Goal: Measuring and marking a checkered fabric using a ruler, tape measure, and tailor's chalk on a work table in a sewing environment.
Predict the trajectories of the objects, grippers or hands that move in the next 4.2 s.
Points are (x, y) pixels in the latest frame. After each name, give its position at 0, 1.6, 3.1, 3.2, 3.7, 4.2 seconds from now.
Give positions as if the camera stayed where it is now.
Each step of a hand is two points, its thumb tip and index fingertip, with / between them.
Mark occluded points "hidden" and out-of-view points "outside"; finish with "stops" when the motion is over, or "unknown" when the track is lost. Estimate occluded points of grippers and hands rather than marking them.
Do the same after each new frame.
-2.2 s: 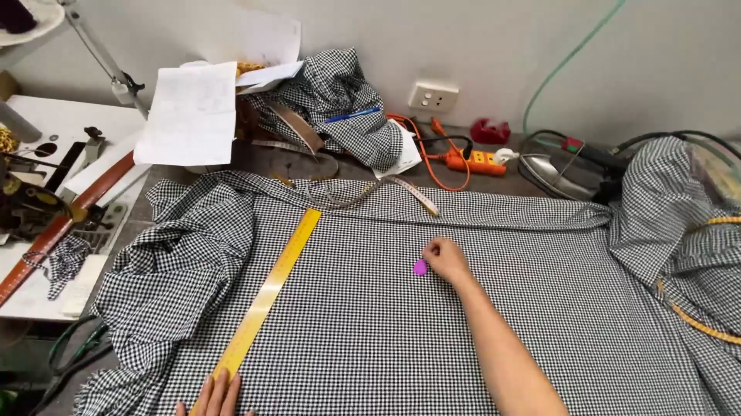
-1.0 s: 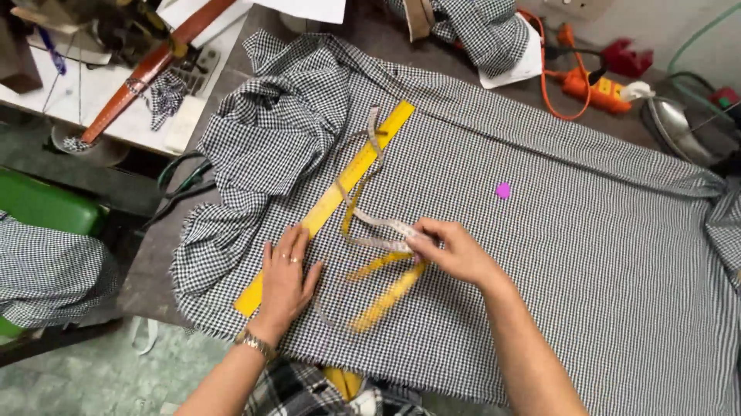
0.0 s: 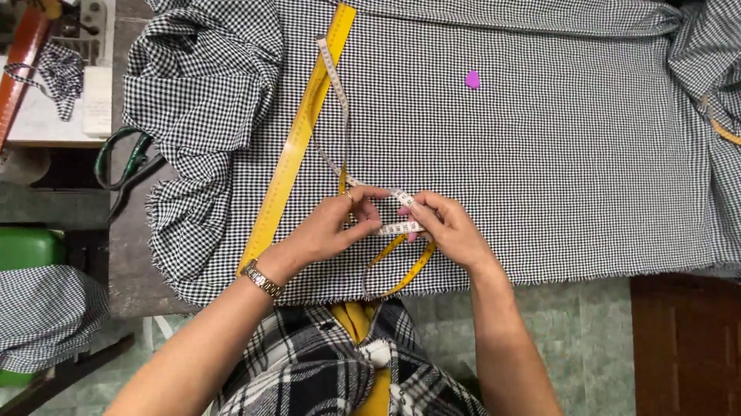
white and yellow tape measure: (388, 202) (434, 239) (370, 259) (371, 263) (377, 263) (378, 275)
left hand: (379, 227)/(389, 195) (287, 282)/(275, 281) unknown
right hand: (409, 204)/(398, 214) (618, 197)/(611, 186) (390, 264)/(396, 277) (386, 268)/(393, 282) (386, 265)/(393, 278) (396, 276)/(409, 285)

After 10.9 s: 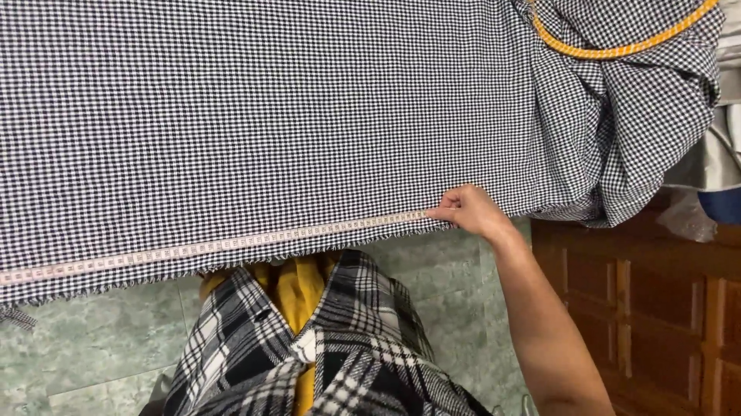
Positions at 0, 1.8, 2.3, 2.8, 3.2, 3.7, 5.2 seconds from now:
white and yellow tape measure: (220, 245) (147, 273) (182, 271) (214, 269) (237, 267) (270, 258) (273, 259)
purple tailor's chalk: outside outside outside outside outside (450, 151) (466, 189)
right hand: (431, 218)/(444, 222) (452, 218)/(486, 220) unknown

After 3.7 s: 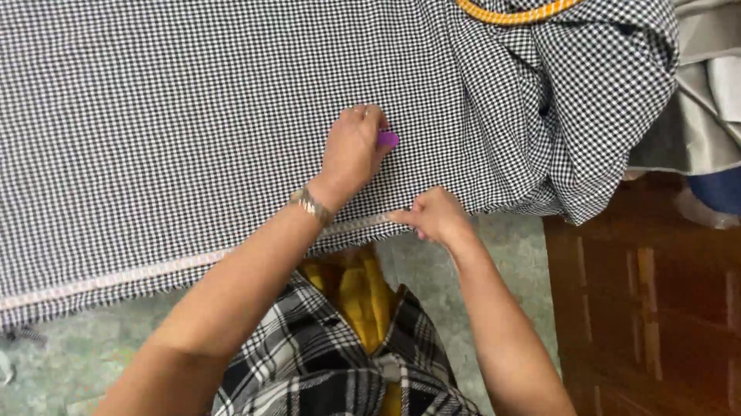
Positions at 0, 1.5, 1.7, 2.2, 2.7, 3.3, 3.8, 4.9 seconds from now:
white and yellow tape measure: (197, 261) (205, 262) (215, 258) (227, 253) (234, 250) (237, 248) (234, 250) (139, 276)
purple tailor's chalk: (388, 140) (411, 179) (417, 219) (406, 226) (405, 226) (404, 227) (411, 219) (431, 147)
left hand: (389, 146)/(383, 133) (384, 261)/(389, 222) (378, 256)/(389, 225) (376, 256)/(387, 226) (374, 253)/(388, 222) (377, 253)/(389, 221) (381, 257)/(388, 218) (388, 255)/(398, 226)
right hand: (386, 216)/(419, 226) (402, 182)/(416, 177) (411, 217)/(419, 211) (404, 225)/(406, 221) (403, 225)/(405, 221) (404, 227)/(405, 225) (408, 214)/(410, 214) (405, 216)/(420, 211)

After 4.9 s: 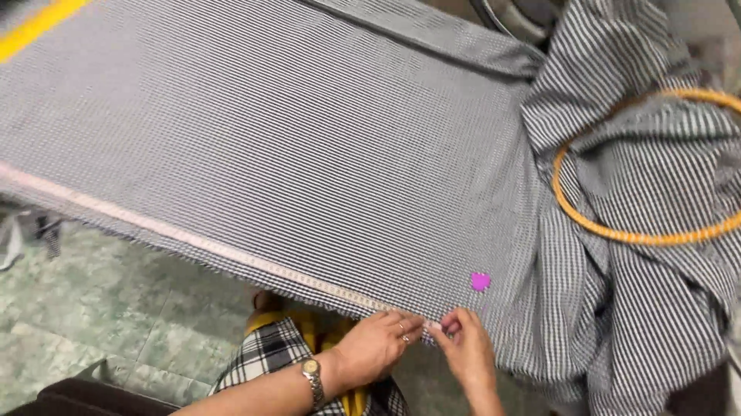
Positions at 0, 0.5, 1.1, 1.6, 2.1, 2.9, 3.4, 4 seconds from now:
white and yellow tape measure: (208, 245) (160, 214) (23, 32) (58, 11) outside outside outside outside
yellow ruler: (35, 28) (35, 28) (35, 28) outside outside stops
left hand: (402, 350)/(424, 329) (343, 269)/(340, 256) (124, 59)/(131, 64) outside outside outside stops

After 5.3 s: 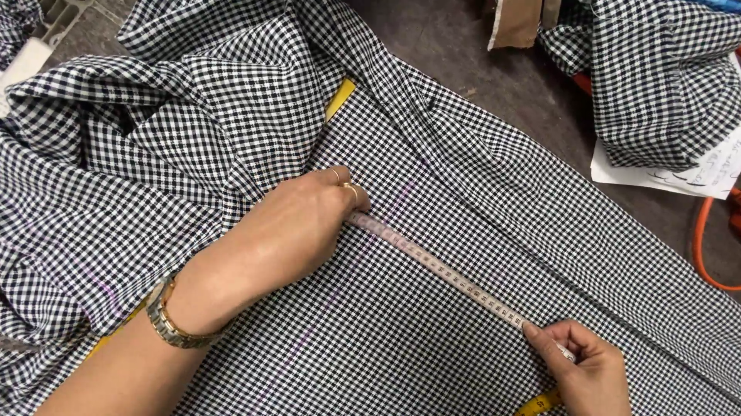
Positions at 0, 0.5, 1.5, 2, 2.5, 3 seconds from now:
left hand: (336, 214)/(364, 216) (382, 231)/(363, 217) (381, 227)/(362, 213) (382, 226)/(360, 212) (371, 210)/(380, 206) (375, 253)/(389, 233)

